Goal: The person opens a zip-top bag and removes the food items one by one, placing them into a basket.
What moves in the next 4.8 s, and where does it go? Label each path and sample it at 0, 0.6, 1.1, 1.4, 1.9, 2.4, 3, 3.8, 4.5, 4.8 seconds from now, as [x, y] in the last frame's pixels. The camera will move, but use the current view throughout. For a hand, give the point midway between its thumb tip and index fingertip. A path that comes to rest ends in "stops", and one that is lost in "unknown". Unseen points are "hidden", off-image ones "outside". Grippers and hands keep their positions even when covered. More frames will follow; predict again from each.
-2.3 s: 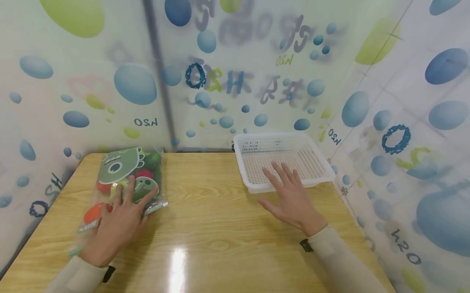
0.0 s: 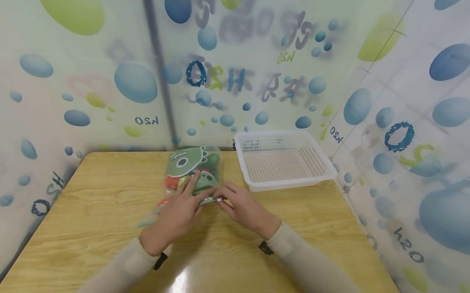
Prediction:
clear zip-top bag with green cartoon print: [191, 179] [195, 179] [193, 179] [194, 180] [194, 180] [193, 180] [194, 180] [198, 177] [202, 177] [202, 177]
red-orange tomato: [164, 203] [165, 205] [165, 206] [165, 206] [166, 206] [165, 204] [173, 205] [182, 206] [187, 202] [187, 203]
light green pear: [184, 182] [186, 183] [188, 183] [188, 183] [188, 183] [188, 182] [187, 182] [192, 181] [198, 181] [199, 182]
left hand: [205, 196] [210, 198] [211, 198] [211, 198] [210, 199] [202, 201] [193, 204] [172, 207] [156, 213] [157, 217]
right hand: [211, 201] [213, 197] [211, 195] [213, 199] [211, 200] [214, 200] [214, 198] [227, 188] [237, 186] [237, 187]

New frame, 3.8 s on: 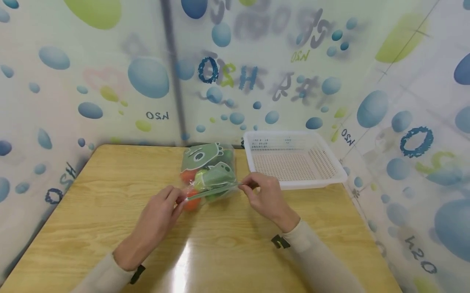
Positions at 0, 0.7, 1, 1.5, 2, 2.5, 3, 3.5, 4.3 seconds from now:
clear zip-top bag with green cartoon print: [208, 174] [211, 175] [211, 175] [211, 175] [210, 176] [210, 178] [205, 183] [200, 184] [200, 179]
red-orange tomato: [191, 203] [195, 199] [196, 199] [195, 200] [198, 202] [197, 205] [196, 209] [202, 211] [212, 206]
left hand: [181, 202] [164, 208] [166, 212] [180, 211] [200, 201] [205, 193] [192, 198] [191, 203] [207, 182]
right hand: [236, 187] [246, 185] [246, 186] [244, 188] [245, 188] [243, 191] [232, 189] [230, 182] [206, 204]

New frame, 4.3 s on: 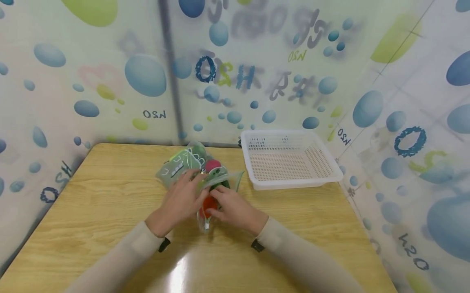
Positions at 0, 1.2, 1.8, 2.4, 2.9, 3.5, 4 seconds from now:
red-orange tomato: [209, 205] [212, 203] [215, 194] [238, 168] [274, 156] [299, 161] [304, 169]
left hand: [204, 181] [194, 181] stops
right hand: [203, 203] [207, 204] [210, 195] [234, 170] [266, 155] [293, 160] [300, 168]

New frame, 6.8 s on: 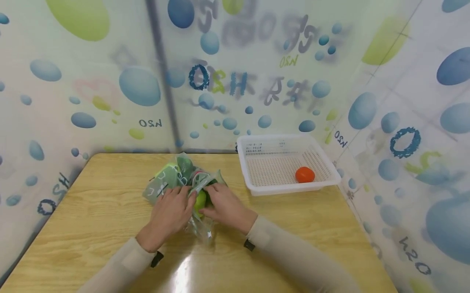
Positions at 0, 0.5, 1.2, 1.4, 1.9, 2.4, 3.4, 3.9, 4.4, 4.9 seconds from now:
light green pear: [200, 201] [200, 206] [199, 206] [200, 205] [201, 204] [203, 199] [230, 162] [252, 147] [253, 147] [250, 156]
left hand: [188, 191] [190, 194] [187, 193] [186, 193] [185, 194] [184, 197] [181, 197] stops
right hand: [198, 199] [196, 203] [196, 204] [196, 203] [199, 202] [201, 198] [230, 161] [252, 147] [253, 148] [251, 160]

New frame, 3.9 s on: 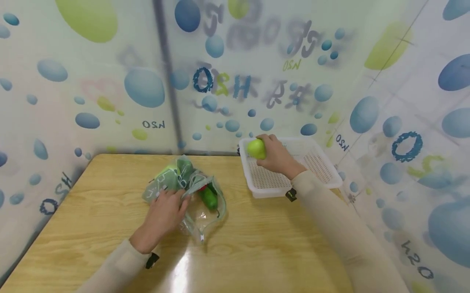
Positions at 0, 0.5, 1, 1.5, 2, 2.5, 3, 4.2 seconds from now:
light green pear: [256, 149] [256, 149] [253, 157] [253, 160] [262, 167] stops
right hand: [254, 149] [255, 150] [253, 162] [253, 157] [249, 153] [242, 160] [218, 192] [203, 197]

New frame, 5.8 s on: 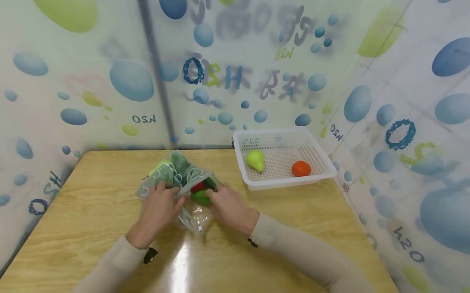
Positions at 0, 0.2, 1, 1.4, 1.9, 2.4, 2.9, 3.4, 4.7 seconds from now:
green chili pepper: [203, 198] [205, 198] [227, 191] [239, 178] [260, 158] [278, 149] [288, 150] [289, 154] hidden
left hand: [181, 194] [181, 194] [181, 194] [180, 194] [179, 195] [179, 196] [179, 196] [179, 196] [186, 183]
right hand: [206, 202] [208, 202] [228, 195] [240, 182] [258, 161] [276, 151] [286, 151] [287, 155] [254, 159]

